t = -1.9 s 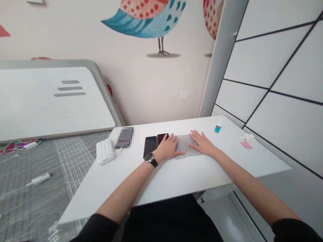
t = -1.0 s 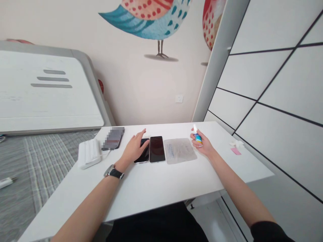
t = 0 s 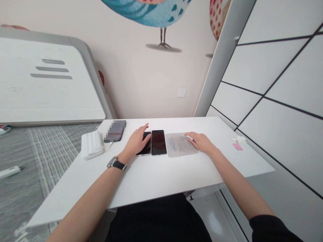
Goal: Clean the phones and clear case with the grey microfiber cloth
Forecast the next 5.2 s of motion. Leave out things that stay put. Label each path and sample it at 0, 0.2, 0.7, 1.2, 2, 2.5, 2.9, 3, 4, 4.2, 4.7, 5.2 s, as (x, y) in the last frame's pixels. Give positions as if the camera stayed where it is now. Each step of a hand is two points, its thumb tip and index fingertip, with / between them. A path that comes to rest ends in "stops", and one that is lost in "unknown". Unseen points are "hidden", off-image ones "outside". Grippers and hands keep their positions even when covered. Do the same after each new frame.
small blue and white spray bottle: (193, 141) (193, 140) (205, 125) (219, 126) (216, 128) stops
grey microfiber cloth: (182, 144) (182, 144) (182, 144) (182, 144) (183, 146) (184, 147) (195, 140) (194, 142) (196, 149) stops
lilac smartphone: (145, 145) (145, 145) (145, 145) (145, 145) (138, 143) (135, 141) (144, 148) (150, 158) (158, 173) (164, 175) (159, 190) (150, 192)
clear phone case: (145, 145) (145, 145) (145, 145) (145, 145) (138, 143) (135, 141) (144, 148) (150, 158) (158, 173) (164, 175) (159, 190) (150, 192)
left hand: (150, 134)/(149, 123) (151, 134)/(149, 124) (152, 136)/(152, 127) (153, 140)/(155, 132) (149, 142)/(137, 140) (143, 149)/(138, 141) (153, 162)/(148, 143) (160, 175)/(157, 151) (159, 188)/(158, 168) (161, 192)/(164, 168) (154, 212)/(163, 175) (148, 214)/(156, 175)
right hand: (189, 139)/(183, 135) (189, 139)/(183, 135) (203, 129)/(204, 120) (214, 123)/(224, 120) (188, 141)/(192, 141) (190, 139)/(191, 138) (199, 133)/(199, 133) (196, 136)/(196, 135) (209, 142)/(214, 136) (185, 160)/(180, 159) (177, 187)/(166, 185) (171, 192)/(169, 201)

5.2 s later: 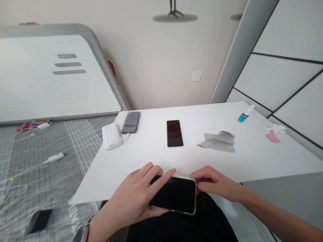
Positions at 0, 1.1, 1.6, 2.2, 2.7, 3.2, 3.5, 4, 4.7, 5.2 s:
lilac smartphone: (172, 194) (171, 197) (171, 195) (172, 193) (172, 192) (168, 182) (167, 170) (170, 175) (155, 167) (147, 174)
clear phone case: (172, 194) (171, 196) (172, 194) (173, 192) (172, 191) (168, 181) (168, 172) (170, 172) (172, 172) (166, 154)
left hand: (170, 210)/(176, 172) (168, 212)/(175, 174) (168, 210)/(175, 172) (169, 207)/(176, 169) (168, 204)/(176, 170) (165, 193)/(172, 161) (165, 181)/(166, 152) (171, 188)/(168, 151) (162, 177)/(156, 152) (139, 166)/(159, 162)
right hand: (194, 192)/(192, 200) (190, 193)/(184, 198) (194, 189)/(181, 189) (196, 186)/(183, 187) (195, 189)/(187, 192) (188, 178)/(180, 180) (187, 179)/(173, 167) (184, 185)/(180, 177) (181, 174)/(177, 172) (191, 153)/(189, 154)

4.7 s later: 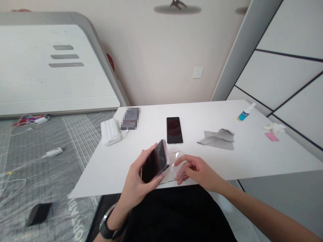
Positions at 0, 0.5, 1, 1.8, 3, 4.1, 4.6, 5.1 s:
grey microfiber cloth: (219, 139) (219, 139) (215, 138) (242, 149) (209, 165) (195, 177) (190, 178) (193, 179)
lilac smartphone: (154, 163) (147, 169) (189, 172) (205, 168) (197, 175) (205, 169) stops
clear phone case: (172, 167) (165, 150) stops
left hand: (161, 173)/(155, 148) (138, 161)/(159, 157) (191, 170)/(191, 160) (201, 181)/(201, 153) (200, 191)/(186, 161) (198, 188)/(186, 162) (197, 185)/(183, 158) (197, 185)/(182, 157)
right hand: (180, 170)/(176, 167) (191, 149)/(188, 150) (221, 136)/(218, 132) (235, 152)/(232, 151) (198, 188)/(195, 163) (197, 189)/(187, 171) (185, 212)/(183, 171) (190, 209)/(188, 167)

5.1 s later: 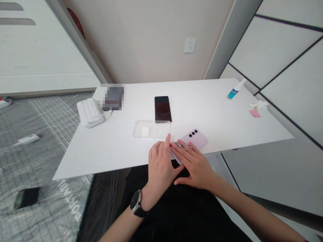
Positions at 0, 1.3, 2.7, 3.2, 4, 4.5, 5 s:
grey microfiber cloth: (177, 152) (180, 169) (195, 145) (182, 163) (191, 149) (196, 144) (180, 161)
left hand: (183, 159)/(169, 134) (176, 156)/(168, 136) (185, 158)/(171, 137) (179, 155)/(170, 137) (183, 157)/(170, 136) (184, 158)/(170, 137) (176, 155)/(169, 136)
right hand: (176, 178)/(175, 144) (173, 183)/(171, 151) (184, 158)/(186, 135) (178, 180)/(174, 148) (183, 165)/(183, 141) (185, 155)/(188, 134) (176, 174)/(174, 146)

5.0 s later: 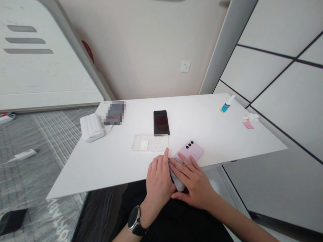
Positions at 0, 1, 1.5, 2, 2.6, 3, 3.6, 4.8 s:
grey microfiber cloth: (178, 174) (181, 177) (198, 152) (180, 173) (188, 158) (178, 172) (194, 156) (182, 173)
left hand: (175, 167)/(167, 148) (180, 169)/(166, 147) (184, 171)/(166, 147) (181, 170)/(166, 148) (182, 170)/(166, 148) (178, 167)/(165, 147) (183, 170)/(165, 147) (183, 170)/(166, 147)
right hand: (175, 188)/(173, 159) (179, 190)/(176, 160) (186, 167)/(189, 144) (176, 189)/(174, 158) (179, 176)/(181, 148) (173, 190)/(172, 157) (182, 173)/(185, 147) (180, 188)/(177, 158)

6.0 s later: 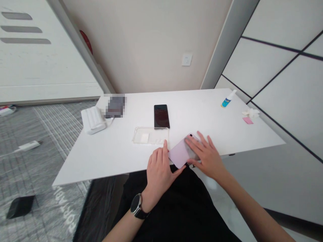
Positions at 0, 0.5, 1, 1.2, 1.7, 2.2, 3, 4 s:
grey microfiber cloth: (192, 149) (192, 152) (186, 170) (201, 149) (179, 164) (193, 146) (191, 145) (188, 164)
right hand: (184, 165)/(184, 143) (182, 170)/(184, 144) (185, 185)/(181, 157) (192, 162)/(195, 141) (175, 180)/(173, 150) (182, 164)/(184, 140) (179, 163)/(183, 139) (184, 180)/(182, 153)

